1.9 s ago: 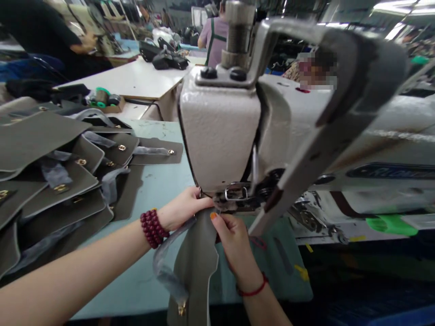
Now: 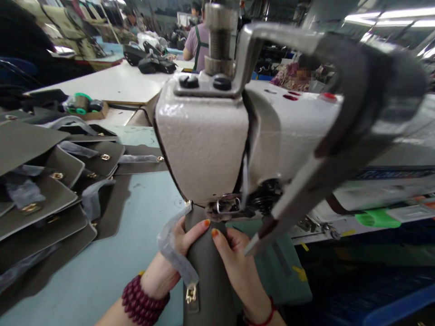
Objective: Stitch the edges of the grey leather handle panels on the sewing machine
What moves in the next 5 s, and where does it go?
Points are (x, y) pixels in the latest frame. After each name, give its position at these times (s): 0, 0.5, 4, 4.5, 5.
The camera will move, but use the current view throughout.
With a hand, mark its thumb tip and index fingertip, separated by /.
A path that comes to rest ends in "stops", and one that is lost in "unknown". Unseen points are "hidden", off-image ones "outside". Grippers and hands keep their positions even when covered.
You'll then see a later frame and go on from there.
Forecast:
grey leather panel with wrapped handle: (206, 255) (202, 244) (186, 221) (184, 221) (194, 232)
left hand: (208, 219)/(207, 213) (209, 205)/(214, 199) unknown
right hand: (215, 231)/(215, 251) (213, 217)/(210, 233) (205, 216)/(200, 232) (206, 222)/(196, 234) (213, 221)/(208, 235)

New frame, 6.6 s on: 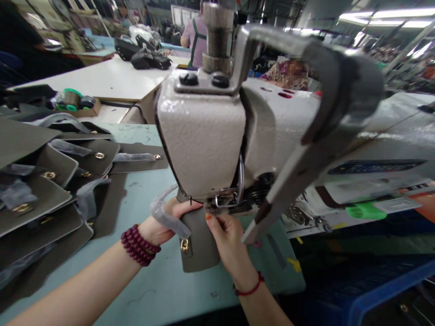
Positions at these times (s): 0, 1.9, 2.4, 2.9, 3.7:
grey leather panel with wrapped handle: (197, 226) (201, 224) (206, 228) (199, 224) (189, 228)
left hand: (204, 201)/(208, 199) (215, 209)/(206, 196) (212, 202)/(212, 196) (204, 204)/(204, 191) unknown
right hand: (209, 216)/(213, 232) (224, 213)/(223, 225) (217, 216)/(215, 229) (212, 220)/(210, 229) (212, 235)/(210, 255)

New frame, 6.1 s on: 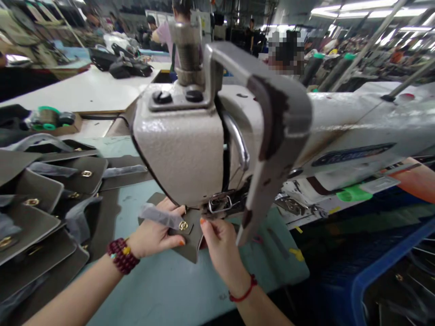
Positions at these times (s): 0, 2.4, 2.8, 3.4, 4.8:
grey leather panel with wrapped handle: (178, 226) (167, 228) (180, 224) (161, 231) (168, 269)
right hand: (204, 218)/(212, 240) (209, 213)/(201, 232) (207, 211)/(200, 229) (208, 221)/(204, 240) (214, 220)/(207, 238)

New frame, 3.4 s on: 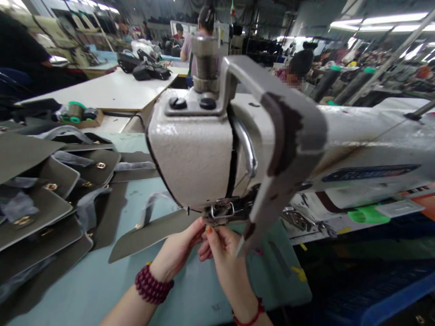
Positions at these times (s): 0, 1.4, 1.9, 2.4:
grey leather panel with wrapped handle: (162, 229) (164, 269) (165, 259) (186, 281)
left hand: (205, 218)/(205, 241) (192, 255)/(195, 261) unknown
right hand: (208, 226)/(202, 245) (214, 226)/(206, 243) (197, 222)/(192, 242) (206, 227)/(211, 246)

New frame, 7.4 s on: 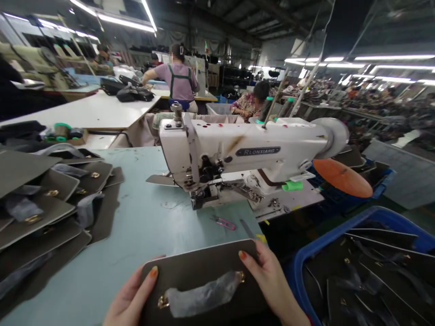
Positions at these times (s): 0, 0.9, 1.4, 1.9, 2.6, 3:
grey leather panel with wrapped handle: (202, 290) (152, 242) (172, 193) stops
left hand: (161, 270)/(163, 257) (151, 247)/(145, 238) unknown
right hand: (243, 251)/(238, 246) (200, 229)/(196, 241) (192, 202)/(188, 217) (192, 199)/(185, 215) (190, 201)/(181, 217) (190, 197)/(179, 214)

